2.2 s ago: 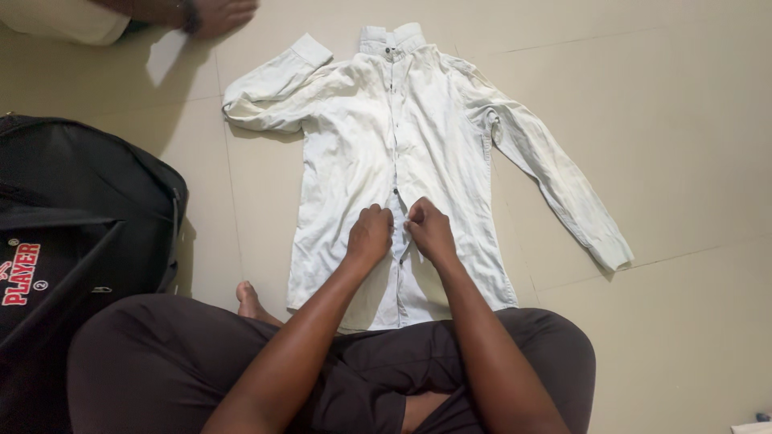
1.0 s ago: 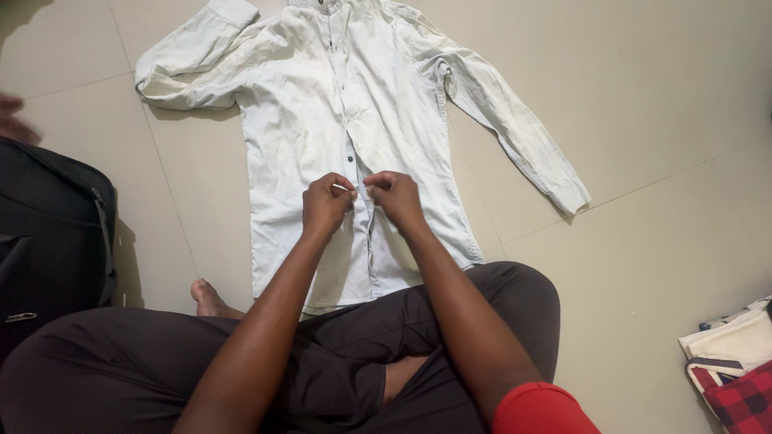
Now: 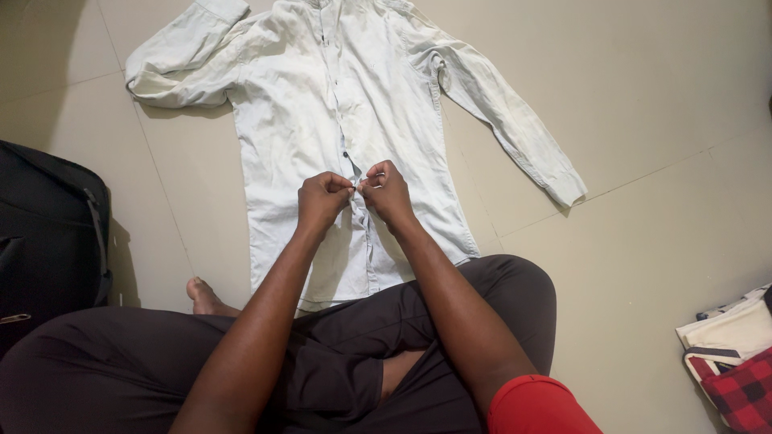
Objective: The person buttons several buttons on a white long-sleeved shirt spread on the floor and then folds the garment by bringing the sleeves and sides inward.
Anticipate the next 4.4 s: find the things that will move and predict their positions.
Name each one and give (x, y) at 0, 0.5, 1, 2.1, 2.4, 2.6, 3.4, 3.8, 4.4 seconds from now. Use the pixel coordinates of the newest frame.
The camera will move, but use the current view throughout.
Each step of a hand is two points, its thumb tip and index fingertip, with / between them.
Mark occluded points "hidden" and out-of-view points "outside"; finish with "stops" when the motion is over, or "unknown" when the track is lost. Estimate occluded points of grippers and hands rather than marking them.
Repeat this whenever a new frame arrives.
right hand: (360, 187)/(370, 176) (358, 187)/(367, 180) (358, 190)/(366, 180) (353, 191)/(361, 188) (352, 193)/(354, 186) (352, 193)/(353, 186) (353, 193)/(354, 186) (353, 196)/(354, 189) (352, 201)/(352, 193)

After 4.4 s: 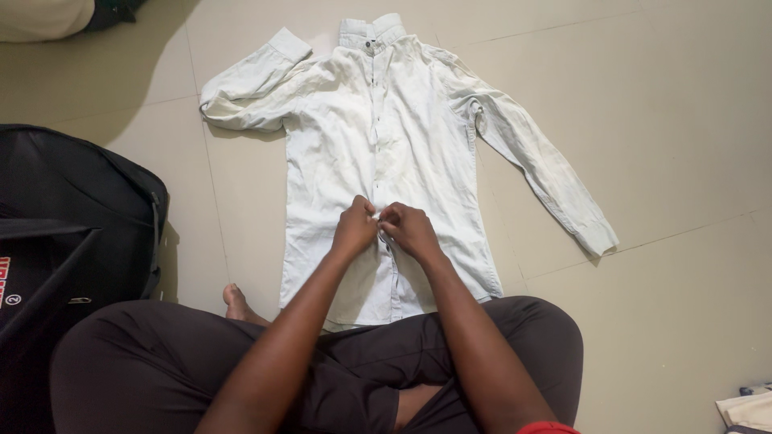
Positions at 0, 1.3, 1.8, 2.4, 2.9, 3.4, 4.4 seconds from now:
white long-sleeved shirt: (379, 177) (374, 189) (375, 207) (372, 200) (374, 194) (375, 192) (380, 195)
left hand: (374, 218)/(368, 208) (368, 219)/(337, 183) (378, 283)/(353, 225) (354, 215)/(347, 200) (368, 209)/(366, 204) (365, 212)/(367, 209) (377, 212)/(367, 210)
right hand: (382, 225)/(383, 217) (400, 200)/(419, 171) (398, 260)/(411, 204) (400, 200)/(409, 190) (373, 222)/(381, 207) (390, 216)/(384, 208) (381, 208)/(378, 213)

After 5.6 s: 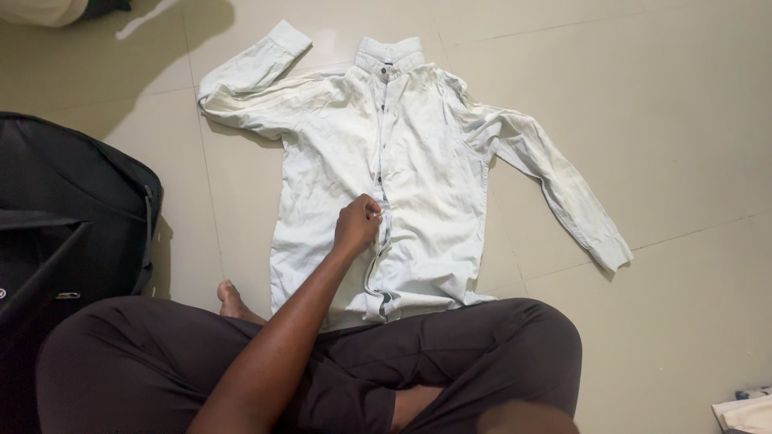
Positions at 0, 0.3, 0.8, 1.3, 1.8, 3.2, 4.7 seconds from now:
right hand: (434, 328)/(379, 331) (428, 320)/(378, 323) (461, 333)/(405, 334) (552, 403)/(471, 412) (400, 214)/(403, 216) (387, 213)/(387, 214) (384, 211)/(383, 213)

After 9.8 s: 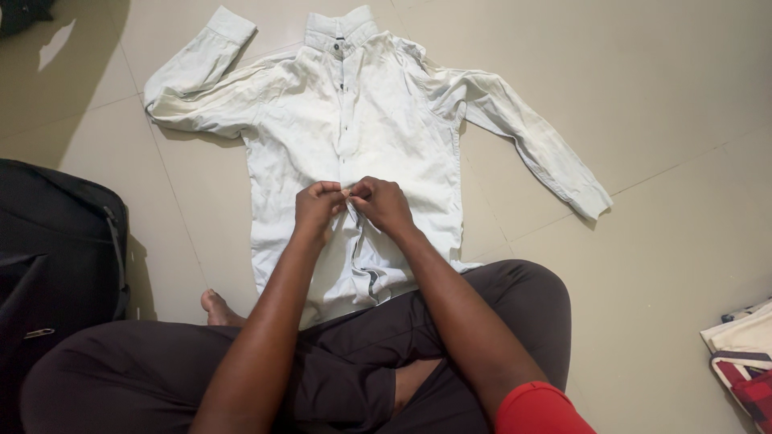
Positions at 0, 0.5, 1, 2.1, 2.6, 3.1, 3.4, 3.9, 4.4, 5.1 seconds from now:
white long-sleeved shirt: (347, 180) (348, 177) (362, 174) (347, 194) (354, 203) (339, 209) (348, 210) (349, 199) (355, 188) (350, 193)
left hand: (345, 193)/(342, 187) (347, 192)/(344, 182) (356, 191)/(350, 183) (323, 214)/(277, 188) (349, 249)/(303, 197) (344, 225)/(316, 184) (353, 236)/(322, 194) (346, 200)/(343, 194) (341, 192)/(342, 188) (340, 202)/(336, 194)
right hand: (352, 200)/(356, 193) (360, 192)/(356, 188) (401, 138)/(421, 106) (382, 230)/(401, 158) (394, 215)/(403, 152) (355, 196)/(356, 147) (362, 241)/(378, 179) (370, 206)/(377, 189) (370, 150)/(384, 122) (379, 143)/(381, 139)

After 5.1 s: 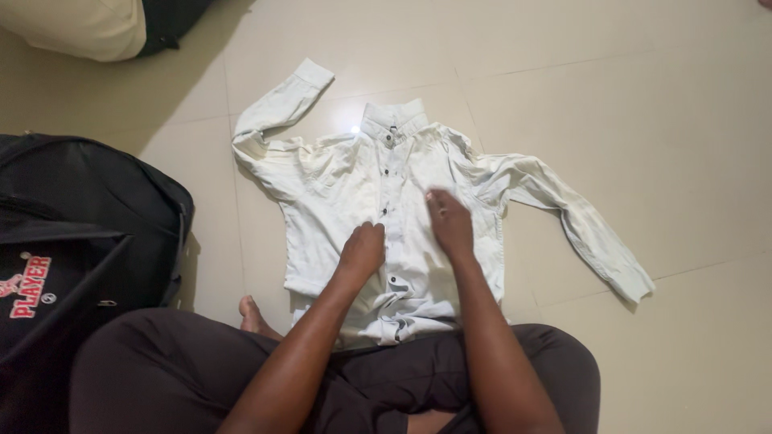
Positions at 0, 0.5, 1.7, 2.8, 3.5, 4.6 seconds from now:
left hand: (381, 246)/(380, 237) (390, 237)/(388, 234) (398, 227)/(393, 220) (380, 225)/(376, 226) (395, 229)/(392, 235) (391, 235)/(393, 229)
right hand: (430, 198)/(431, 195) (404, 220)/(405, 221) (390, 248)/(397, 233) (407, 231)/(411, 223) (399, 234)/(401, 238) (396, 236)/(400, 231)

